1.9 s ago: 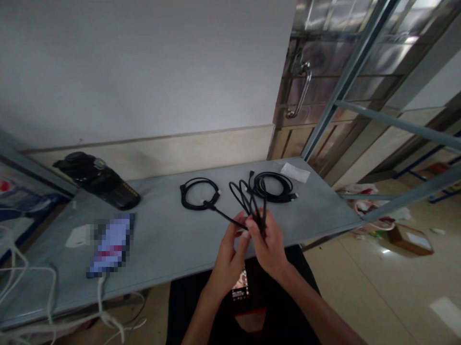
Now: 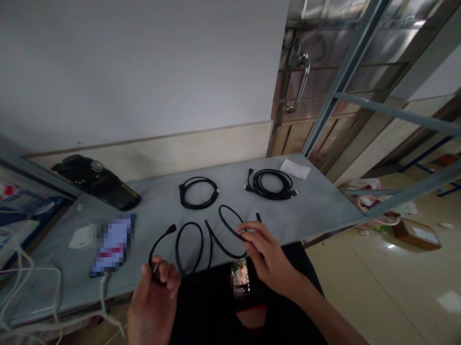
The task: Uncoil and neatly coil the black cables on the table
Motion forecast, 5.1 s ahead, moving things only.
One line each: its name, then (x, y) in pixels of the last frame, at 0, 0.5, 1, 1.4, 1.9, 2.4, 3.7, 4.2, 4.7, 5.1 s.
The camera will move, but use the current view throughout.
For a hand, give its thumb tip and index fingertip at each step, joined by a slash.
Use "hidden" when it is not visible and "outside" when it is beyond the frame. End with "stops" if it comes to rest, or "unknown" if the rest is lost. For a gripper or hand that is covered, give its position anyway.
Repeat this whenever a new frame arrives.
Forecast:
black cable: (210, 241) (193, 242) (202, 186) (204, 189) (201, 192) (203, 191) (201, 188) stops
left hand: (155, 262)/(161, 262) (162, 265)/(176, 257) (191, 183)/(190, 184) (191, 191)/(189, 191) (189, 194)/(185, 188) (187, 190)/(182, 185) (212, 199)/(212, 195) (211, 199)/(211, 195) (207, 196)/(208, 192) (209, 196)/(208, 193)
right hand: (246, 245)/(236, 240) (189, 292)/(183, 286) (213, 202)/(211, 204) (215, 201)/(212, 200) (219, 199)/(212, 192) (227, 191)/(219, 183) (224, 187)/(225, 184) (221, 190)/(218, 186) (219, 191)/(214, 183) (222, 187)/(219, 185)

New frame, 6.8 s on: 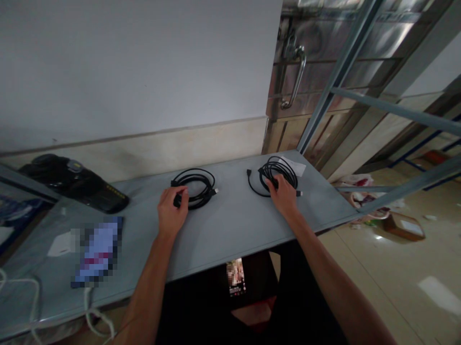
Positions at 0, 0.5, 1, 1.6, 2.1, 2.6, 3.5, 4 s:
black cable with wide plug: (279, 173) (308, 171) (279, 196) (218, 228) (229, 236) (241, 245) (175, 243) (192, 188)
left hand: (187, 192)/(188, 190) (186, 192)/(186, 191) (245, 240)/(235, 207) (181, 237)/(202, 229) unknown
right hand: (267, 180)/(271, 180) (295, 177)/(297, 178) (253, 220)/(246, 210) (258, 227)/(253, 230) unknown

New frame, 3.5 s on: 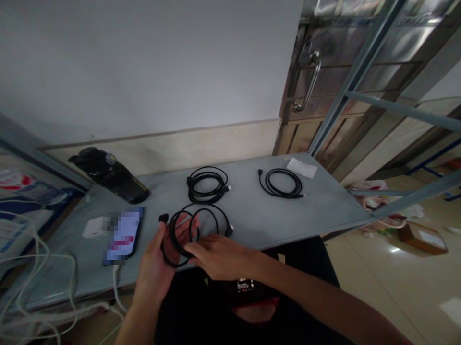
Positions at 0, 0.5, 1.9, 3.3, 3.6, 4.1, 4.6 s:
black cable with wide plug: (196, 230) (211, 182) (207, 178) (210, 182) stops
left hand: (169, 220)/(185, 217) (196, 167)/(208, 174) (198, 174)/(195, 177) (195, 182)/(191, 177) (192, 180)/(191, 176) (189, 179)/(188, 179) (189, 175)/(188, 179)
right hand: (190, 263)/(183, 254) (199, 213)/(197, 199) (227, 184)/(217, 184) (234, 176)/(232, 171) (233, 173)/(232, 172) (231, 171)/(231, 172) (242, 169)/(242, 168)

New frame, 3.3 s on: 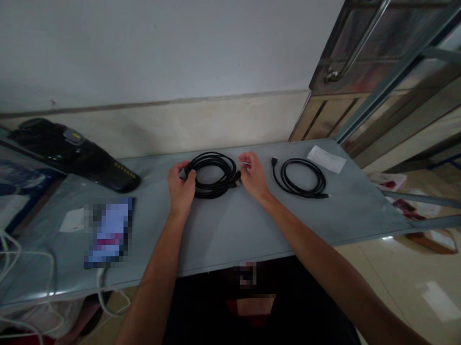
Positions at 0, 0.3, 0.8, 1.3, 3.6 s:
black cable with small plugs: (302, 177) (302, 177) (302, 177) (302, 177) (296, 188)
left hand: (193, 171)/(189, 163) (190, 168)/(188, 163) (187, 167)/(185, 167) (186, 162)/(185, 166) (245, 261)/(237, 257)
right hand: (242, 165)/(240, 158) (241, 162)/(240, 160) (239, 159)/(239, 161) (254, 159)/(254, 157) (287, 197)/(282, 206)

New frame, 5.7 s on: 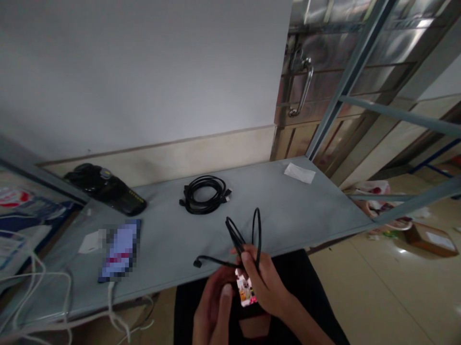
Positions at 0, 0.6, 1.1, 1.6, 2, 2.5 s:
black cable with small plugs: (242, 240) (249, 240) (264, 246) (215, 249) (200, 195) (204, 191)
left hand: (228, 285)/(231, 269) (142, 295)/(152, 279) (165, 287)/(173, 264) (191, 249)/(200, 234) (184, 194)/(185, 199) (191, 198)/(189, 189)
right hand: (243, 253)/(230, 260) (356, 232)/(341, 240) (382, 236)/(362, 235) (199, 282)/(197, 250) (195, 227)/(200, 218) (221, 238)/(215, 232)

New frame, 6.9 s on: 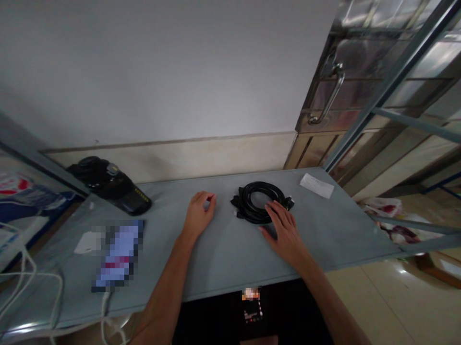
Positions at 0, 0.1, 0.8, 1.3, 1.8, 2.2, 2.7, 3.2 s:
black cable with small plugs: (262, 200) (262, 200) (263, 198) (270, 193) (278, 190) (283, 189) (317, 191) (421, 155)
stack of coiled black cables: (262, 202) (262, 202) (263, 201) (269, 195) (277, 193) stops
right hand: (264, 226)/(265, 207) (263, 226)/(263, 207) (259, 225)/(259, 211) (260, 213)/(264, 207) (266, 207)/(270, 204) (273, 204)/(272, 204) (323, 200)/(304, 207) outside/(427, 186)

